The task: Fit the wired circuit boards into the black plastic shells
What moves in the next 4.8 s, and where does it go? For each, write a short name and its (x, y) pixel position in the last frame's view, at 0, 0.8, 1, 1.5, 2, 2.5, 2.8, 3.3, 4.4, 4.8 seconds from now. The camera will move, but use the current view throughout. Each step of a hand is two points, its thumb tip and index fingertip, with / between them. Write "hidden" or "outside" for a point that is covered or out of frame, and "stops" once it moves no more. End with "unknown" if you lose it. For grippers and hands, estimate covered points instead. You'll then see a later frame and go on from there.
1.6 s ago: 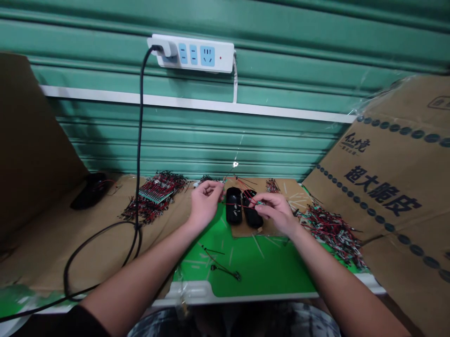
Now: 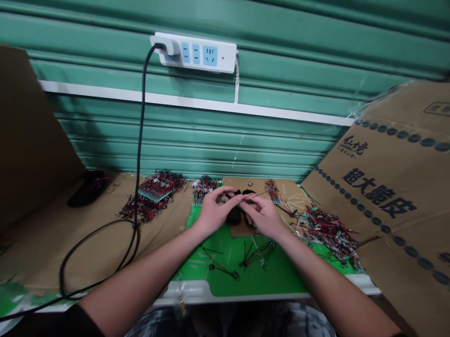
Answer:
black plastic shell: (233, 212) (233, 212) (233, 212) (233, 212) (233, 212) (232, 202) (233, 202) (231, 203) (237, 208) (236, 208)
left hand: (243, 198)/(240, 194) (243, 202)/(240, 197) (243, 202)/(241, 202) (239, 197)/(237, 201) (238, 199)/(236, 199) (241, 211)/(226, 190) (235, 217)/(226, 194) (237, 203)/(233, 198) (241, 203)/(236, 196) (243, 204)/(237, 198)
right hand: (239, 203)/(240, 204) (241, 205)/(240, 204) (236, 211)/(237, 212) (241, 203)/(239, 202) (245, 201)/(243, 203) (253, 196)/(247, 194) (251, 198)/(248, 194) (246, 201)/(244, 196) (246, 203)/(240, 200) (245, 204)/(238, 201)

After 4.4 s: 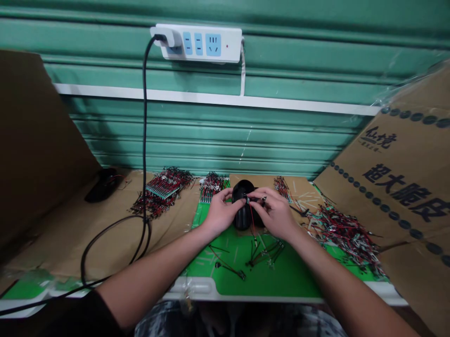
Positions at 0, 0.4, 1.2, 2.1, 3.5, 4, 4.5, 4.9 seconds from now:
black plastic shell: (243, 206) (243, 207) (242, 206) (244, 207) (236, 199) (237, 199) (243, 202) (250, 217)
left hand: (248, 200)/(243, 194) (249, 202)/(243, 195) (249, 200)/(243, 193) (253, 201)/(247, 201) (240, 187)/(237, 193) (245, 193)/(240, 194) (252, 202)/(247, 198) (261, 215)/(257, 208)
right hand: (253, 201)/(246, 197) (251, 202)/(244, 199) (248, 201)/(248, 199) (247, 202)/(252, 202) (254, 207)/(251, 208) (253, 212)/(252, 204) (267, 188)/(264, 190) (257, 196)/(255, 197)

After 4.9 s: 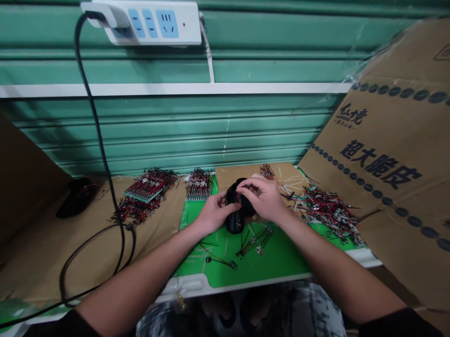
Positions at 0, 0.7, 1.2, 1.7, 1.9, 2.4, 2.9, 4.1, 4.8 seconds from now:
black plastic shell: (235, 210) (234, 211) (234, 211) (233, 211) (232, 209) (233, 206) (231, 210) (237, 173) (240, 171)
small circuit board with red and black wires: (237, 198) (236, 199) (235, 199) (235, 198) (235, 198) (236, 198) (234, 201) (243, 174) (245, 173)
left hand: (244, 207)/(242, 200) (246, 206)/(243, 198) (243, 200)/(245, 197) (241, 198)/(243, 198) (240, 196)/(240, 196) (230, 189)/(234, 194) (235, 195)/(238, 200) (223, 189)/(221, 184) (246, 221)/(250, 207)
right hand: (239, 188)/(237, 189) (237, 188)/(238, 190) (236, 188)/(237, 191) (240, 188)/(238, 188) (242, 189)/(238, 189) (245, 190)/(237, 188) (241, 193)/(233, 190) (246, 181)/(248, 174) (250, 175)/(249, 176)

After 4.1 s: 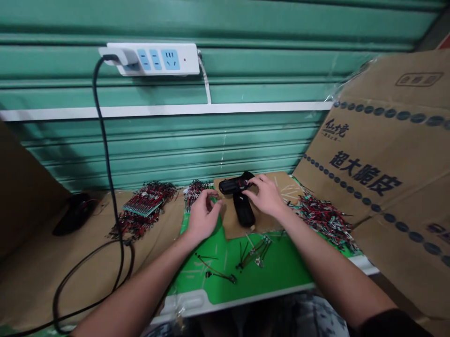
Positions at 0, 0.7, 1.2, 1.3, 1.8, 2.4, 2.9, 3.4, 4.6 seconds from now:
black plastic shell: (243, 209) (243, 209) (243, 209) (243, 209) (243, 209) (243, 209) (244, 210) (234, 212) (230, 213)
small circuit board with red and black wires: (218, 273) (218, 273) (218, 273) (218, 273) (218, 273) (218, 273) (219, 273) (221, 203) (228, 204)
left hand: (222, 201)/(220, 196) (245, 232)/(249, 218) (243, 228)/(244, 218) (242, 227)/(244, 217) (210, 203)/(188, 193) (223, 245)/(216, 236) (212, 267)/(213, 258) (221, 199)/(218, 200) (229, 202)/(227, 202)
right hand: (244, 192)/(246, 185) (248, 186)/(247, 186) (243, 186)/(244, 178) (244, 187)/(244, 177) (249, 192)/(249, 187) (261, 191)/(263, 196) (245, 202)/(253, 207) (235, 207)/(235, 207) (228, 207)/(229, 208)

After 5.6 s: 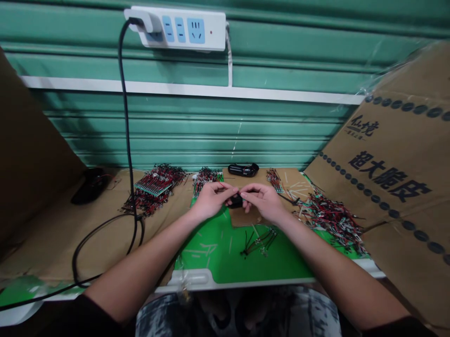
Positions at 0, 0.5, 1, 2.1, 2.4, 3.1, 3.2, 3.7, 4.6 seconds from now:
small circuit board with red and black wires: (239, 192) (244, 194) (249, 188) (240, 193) stops
left hand: (242, 190)/(238, 194) (244, 193)/(240, 196) (239, 201)/(239, 178) (241, 197)/(238, 192) (240, 193)/(240, 193) stops
right hand: (240, 195)/(241, 194) (245, 188)/(245, 191) (253, 189)/(248, 188) (243, 193)/(237, 188) stops

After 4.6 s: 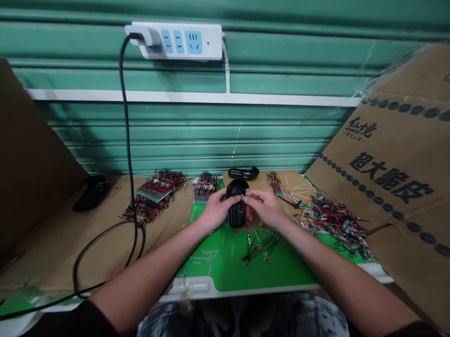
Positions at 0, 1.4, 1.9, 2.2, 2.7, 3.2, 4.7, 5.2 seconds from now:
black plastic shell: (237, 204) (237, 206) (237, 206) (227, 197) (232, 201) (240, 214) stops
small circuit board with red and black wires: (243, 198) (244, 200) (243, 200) (230, 194) (237, 193) (244, 201) stops
left hand: (243, 197)/(240, 197) (244, 199)/(241, 198) (243, 199)/(240, 197) (232, 192)/(229, 193) (240, 203)/(236, 195) (250, 209)/(251, 199) (248, 203)/(251, 201) (242, 200)/(241, 201)
right hand: (241, 198)/(242, 203) (241, 198)/(245, 207) (242, 197)/(243, 206) (242, 216)/(236, 197) (251, 193)/(253, 191) (245, 196)/(248, 195) (249, 192)/(251, 194) (252, 202)/(245, 199)

